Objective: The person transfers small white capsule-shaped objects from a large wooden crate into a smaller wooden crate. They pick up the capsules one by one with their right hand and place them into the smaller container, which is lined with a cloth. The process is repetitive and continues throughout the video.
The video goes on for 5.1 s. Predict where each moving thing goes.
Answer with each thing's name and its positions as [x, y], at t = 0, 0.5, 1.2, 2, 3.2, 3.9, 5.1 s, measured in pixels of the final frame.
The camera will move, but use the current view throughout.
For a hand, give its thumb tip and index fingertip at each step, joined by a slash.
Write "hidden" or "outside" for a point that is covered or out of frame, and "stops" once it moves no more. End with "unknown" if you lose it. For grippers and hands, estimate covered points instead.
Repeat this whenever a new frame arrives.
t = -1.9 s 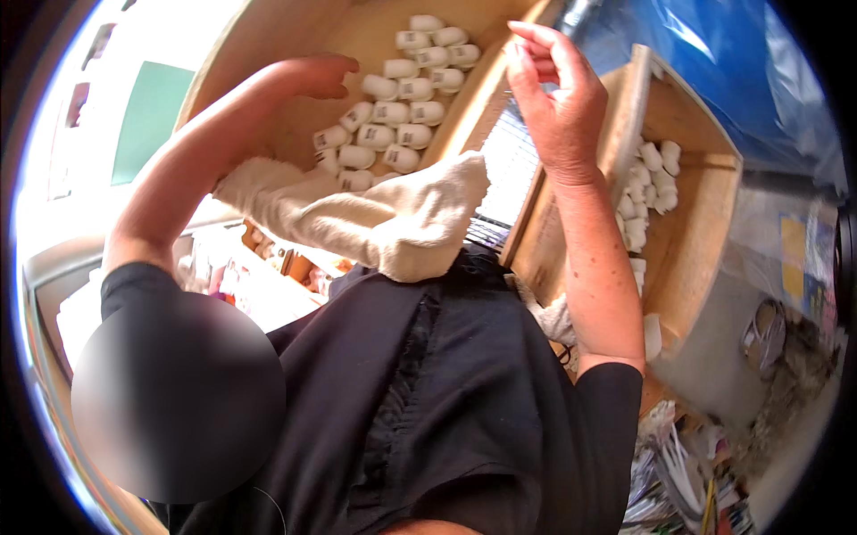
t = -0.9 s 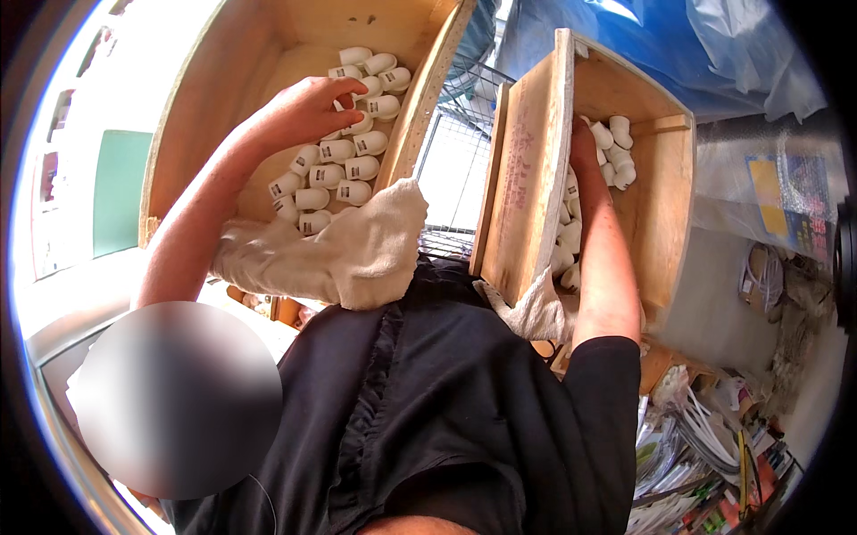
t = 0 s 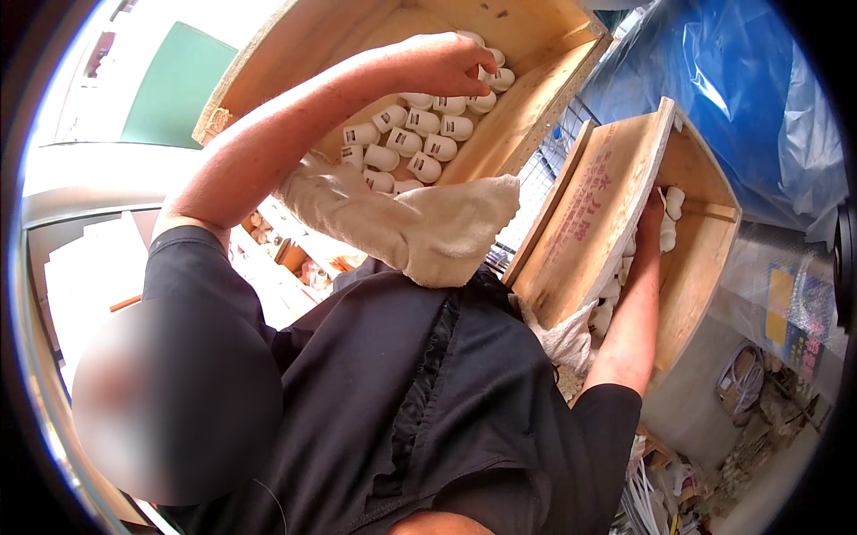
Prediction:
white plastic elbow fitting: hidden [727, 204] [568, 153] [376, 98] [385, 97] stops
left hand: [489, 87]/[495, 69] [536, 77]/[557, 59] [547, 147]/[596, 121] [376, 100]/[377, 80] [433, 73]/[437, 44] [471, 59]/[470, 40] [521, 40]/[517, 39]
right hand: [639, 192]/[644, 186] [738, 212]/[738, 200] [607, 136]/[559, 125] [608, 131]/[581, 123] [637, 235]/[637, 228] [654, 215]/[658, 228] [575, 130]/[607, 97]

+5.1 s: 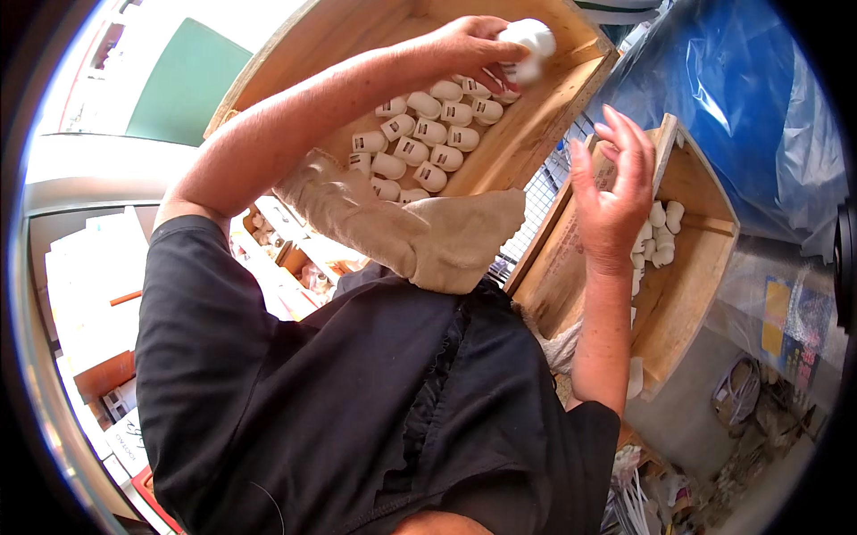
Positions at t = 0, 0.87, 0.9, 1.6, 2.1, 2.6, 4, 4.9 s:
white plastic elbow fitting: [526, 48] [412, 84] stops
white plastic elbow fitting: hidden hidden hidden hidden hidden [720, 184] [519, 4] [431, 66]
left hand: [526, 53]/[521, 50] [407, 94]/[417, 82] [402, 94]/[413, 83] [460, 77]/[469, 54] [488, 61]/[490, 46] [568, 86]/[577, 77] outside/[514, 6] [420, 72]/[438, 58]
right hand: [577, 144]/[609, 112] [697, 184]/[701, 174] [700, 186]/[703, 178] [621, 217]/[636, 211] [632, 215]/[643, 215] [717, 198]/[734, 189] [608, 145]/[631, 118] [608, 147]/[615, 122]

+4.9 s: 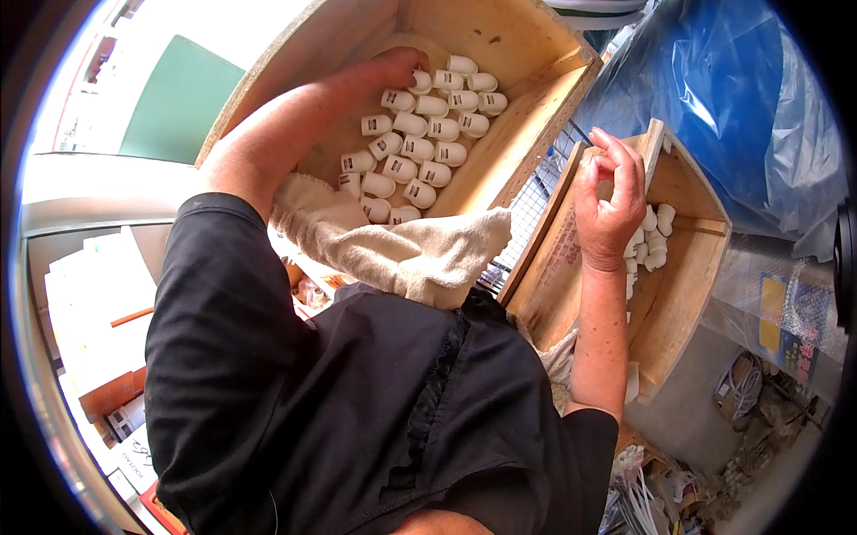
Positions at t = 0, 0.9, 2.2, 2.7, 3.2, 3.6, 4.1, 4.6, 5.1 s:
white plastic elbow fitting: hidden hidden [617, 131] [516, 9] [435, 54] [443, 58] [437, 64] stops
left hand: [408, 86]/[426, 71] [483, 40]/[491, 24] [620, 177]/[624, 118] [520, 19]/[515, 17] [429, 64]/[426, 51] [439, 73]/[446, 63] [466, 60]/[480, 31] [492, 109]/[505, 79] [512, 101]/[520, 80]
right hand: [593, 159]/[600, 134] [609, 255]/[613, 249] [589, 161]/[641, 136] [584, 163]/[611, 130] [589, 160]/[602, 134] [592, 160]/[604, 137] [601, 152]/[611, 136] [657, 253]/[664, 260] [658, 238]/[667, 249]

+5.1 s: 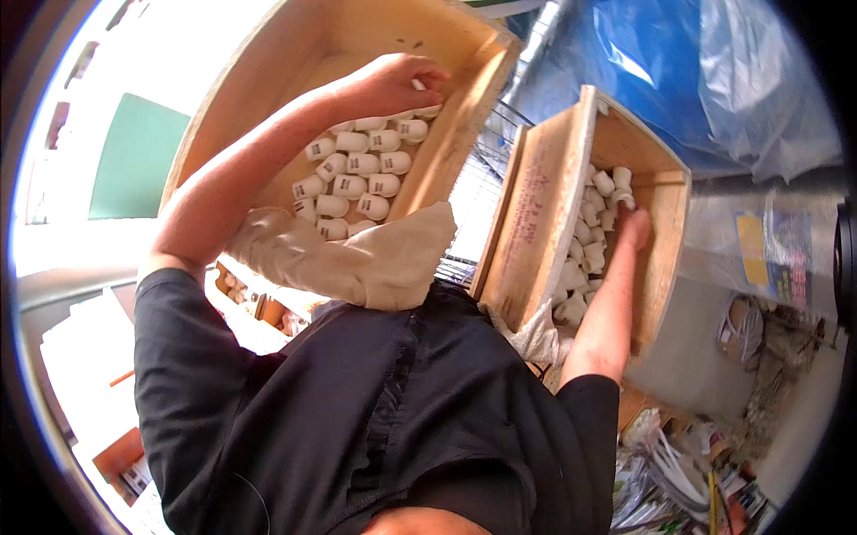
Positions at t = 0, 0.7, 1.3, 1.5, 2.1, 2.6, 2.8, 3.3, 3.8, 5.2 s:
white plastic elbow fitting: hidden [515, 113] [402, 32] [352, 44] [351, 65] [347, 61] [359, 62] stops
white plastic elbow fitting: hidden hidden hidden hidden hidden hidden hidden hidden [617, 178] [419, 45]
left hand: [436, 99]/[442, 78] [518, 146]/[518, 112] [407, 44]/[397, 42] [366, 51]/[361, 41] [361, 69]/[359, 58] [350, 70]/[354, 44] [375, 91]/[381, 54] [402, 74]/[403, 47] [407, 45]/[406, 27] [434, 57]/[424, 26]
right hand: [619, 200]/[630, 209] [507, 143]/[544, 104] [500, 145]/[517, 107] [500, 146]/[510, 113] [503, 147]/[505, 119] [529, 126]/[536, 107] [633, 139]/[638, 129] [594, 188]/[605, 172] [609, 183]/[626, 171] [546, 162]/[561, 133]

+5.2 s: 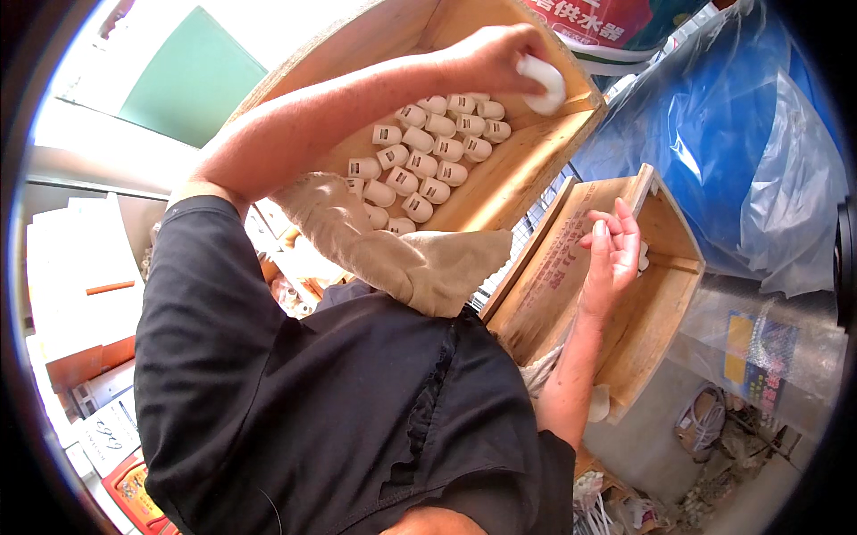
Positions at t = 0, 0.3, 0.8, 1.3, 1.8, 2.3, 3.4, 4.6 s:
white plastic elbow fitting: [544, 84] [455, 57] [423, 76] stops
white plastic elbow fitting: hidden hidden hidden hidden hidden hidden [601, 190] [428, 81]
left hand: [539, 95]/[539, 62] [459, 61]/[453, 50] [418, 79]/[417, 68] [435, 79]/[442, 69] [460, 128]/[479, 100] [466, 165]/[477, 143] [563, 199]/[578, 168] [426, 81]/[427, 69]
right hand: [600, 225]/[618, 203] [593, 221]/[603, 202] [595, 221]/[602, 202] [590, 220]/[599, 201] [661, 237]/[665, 227] [629, 262]/[644, 253] [578, 210]/[630, 186] [558, 199]/[595, 166]

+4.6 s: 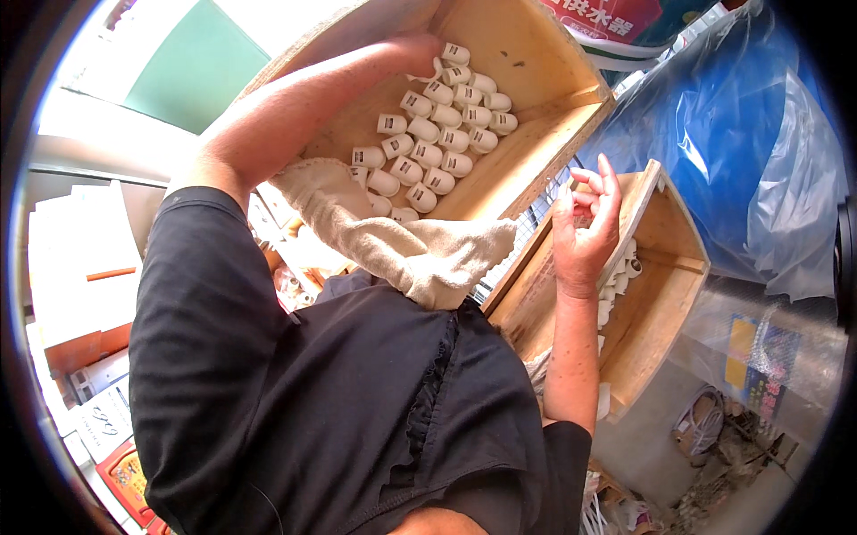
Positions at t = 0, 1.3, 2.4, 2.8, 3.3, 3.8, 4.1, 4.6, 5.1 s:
white plastic elbow fitting: [430, 71] [405, 86] stops
white plastic elbow fitting: hidden hidden [645, 255] [673, 216] [585, 155] [515, 67] [391, 79] [370, 106] [368, 103]
left hand: [427, 71]/[429, 60] [413, 82]/[417, 63] [491, 74]/[488, 56] [547, 144]/[565, 131] [577, 176]/[581, 160] [503, 84]/[508, 67] [402, 86]/[400, 78] [361, 117]/[366, 106] [380, 80]/[379, 78]
right hand: [562, 190]/[600, 157] [672, 218]/[694, 209] [639, 256]/[649, 260] [668, 230]/[685, 223] [561, 182]/[605, 157] [566, 189]/[594, 157] [568, 190]/[588, 160] [568, 189]/[585, 162] [616, 195]/[632, 174]

